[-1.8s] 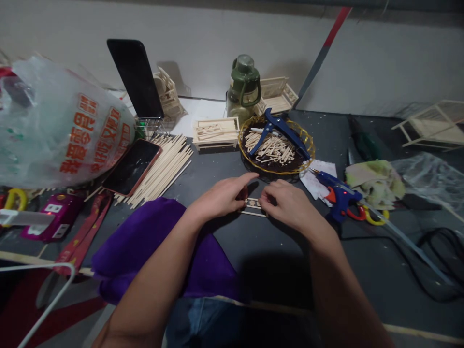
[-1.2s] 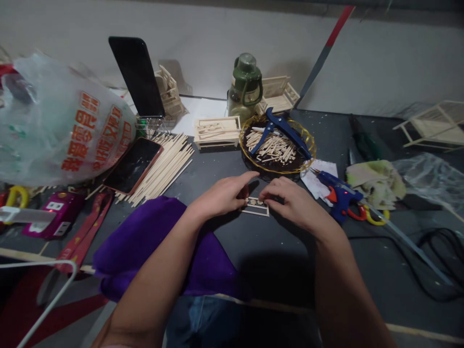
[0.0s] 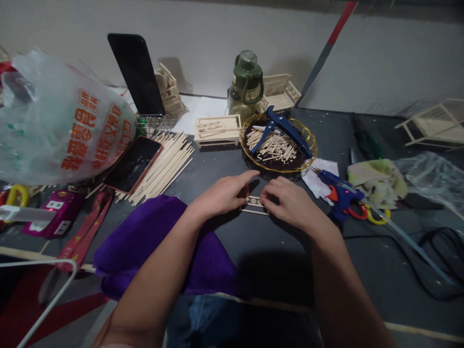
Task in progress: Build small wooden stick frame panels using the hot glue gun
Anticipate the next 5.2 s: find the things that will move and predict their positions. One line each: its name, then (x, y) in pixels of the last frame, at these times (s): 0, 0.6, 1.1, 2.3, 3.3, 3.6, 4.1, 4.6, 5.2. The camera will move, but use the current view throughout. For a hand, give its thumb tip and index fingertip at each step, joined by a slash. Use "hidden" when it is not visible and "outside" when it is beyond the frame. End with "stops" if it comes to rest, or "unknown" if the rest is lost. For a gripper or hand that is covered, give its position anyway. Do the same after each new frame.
right hand: (264, 197)/(265, 203) (264, 196)/(266, 201) (265, 195)/(262, 199) (269, 200)/(266, 202) (267, 203)/(269, 209) (267, 204)/(270, 207) (261, 198)/(260, 202) (262, 198)/(260, 202) (255, 199)/(253, 202)

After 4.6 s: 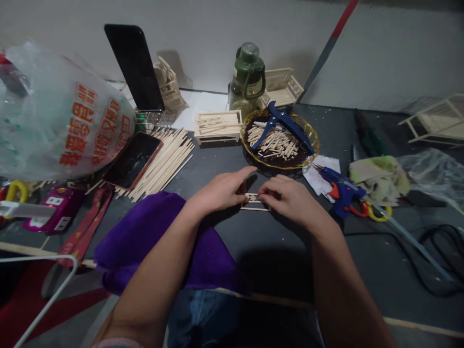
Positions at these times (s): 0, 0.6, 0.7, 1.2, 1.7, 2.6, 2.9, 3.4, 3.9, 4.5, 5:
left hand: (247, 197)/(260, 172) (244, 193)/(259, 171) (244, 193)/(259, 171) (244, 193)/(259, 171) (242, 192)/(258, 171) (242, 193)/(258, 172) (243, 193)/(258, 172) (244, 194)/(258, 172) (244, 191)/(259, 171) (247, 198)/(266, 172) (247, 190)/(258, 157)
right hand: (263, 195)/(261, 199) (255, 196)/(253, 199) (255, 196)/(253, 200) (259, 193)/(257, 197) (268, 194)/(264, 197) (268, 193)/(265, 197) (273, 188)/(268, 191) (270, 189)/(265, 192) (266, 193)/(262, 197) (265, 194)/(261, 198) (258, 200)/(253, 202)

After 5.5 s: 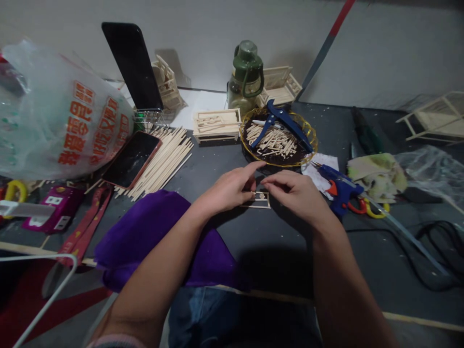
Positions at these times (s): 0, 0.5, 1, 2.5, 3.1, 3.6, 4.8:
left hand: (252, 193)/(269, 165) (247, 191)/(263, 164) (242, 193)/(256, 167) (245, 194)/(257, 169) (241, 187)/(254, 165) (237, 168)/(242, 154) (239, 178)/(249, 168)
right hand: (270, 185)/(262, 185) (270, 188)/(263, 187) (269, 197)/(257, 199) (280, 193)/(268, 196) (281, 187)/(270, 190) (288, 178)/(274, 179) (278, 189)/(272, 187)

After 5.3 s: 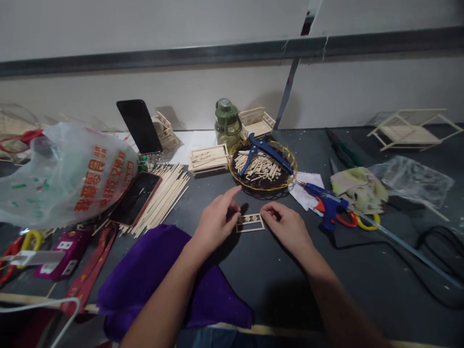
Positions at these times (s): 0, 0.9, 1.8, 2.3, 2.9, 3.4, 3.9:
left hand: (236, 214)/(242, 189) (242, 221)/(251, 193) (245, 220)/(254, 195) stops
right hand: (265, 212)/(263, 215) (271, 211)/(267, 214) (267, 215)/(265, 217) (266, 217)/(264, 219) (266, 216)/(265, 219) (267, 216)/(265, 219) (322, 212)/(325, 218)

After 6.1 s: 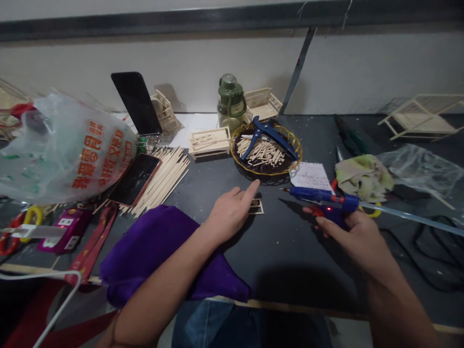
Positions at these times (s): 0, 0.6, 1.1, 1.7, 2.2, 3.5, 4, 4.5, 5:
blue hot glue gun: (330, 204) (305, 211) (303, 210) (303, 210) (303, 210) (302, 210) (309, 209) (289, 211) (267, 211)
small wooden stick frame panel: (255, 206) (256, 206) (256, 206) (256, 206) (255, 206) (255, 206) (248, 205) (247, 206) (241, 207)
left hand: (243, 204)/(256, 182) (244, 204)/(256, 182) (244, 204)/(256, 182) (245, 203)/(256, 182) (244, 204)/(256, 182) (243, 204)/(256, 183) (231, 201)/(239, 172) (233, 213)/(240, 179) (235, 213)/(241, 179)
right hand: (316, 216)/(315, 209) (300, 223)/(299, 217) (298, 222)/(298, 219) (298, 222)/(299, 221) (298, 222)/(299, 222) (297, 222)/(300, 223) (302, 221)/(303, 220) (285, 223)/(286, 219) (269, 222)/(274, 226)

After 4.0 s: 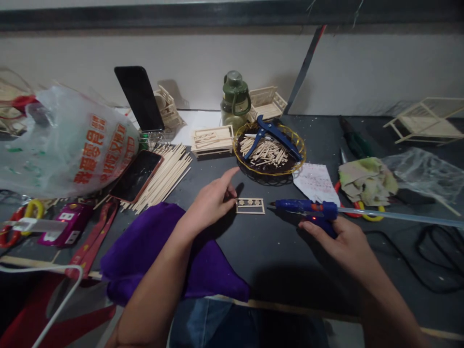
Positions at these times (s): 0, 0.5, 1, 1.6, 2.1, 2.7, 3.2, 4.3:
blue hot glue gun: (312, 211) (293, 211) (274, 210) stops
left hand: (232, 200)/(242, 171) (235, 212)/(243, 178) stops
right hand: (304, 223)/(304, 221) (287, 223)/(287, 219) (271, 222)/(276, 226) (269, 222)/(277, 230) (270, 222)/(279, 231) stops

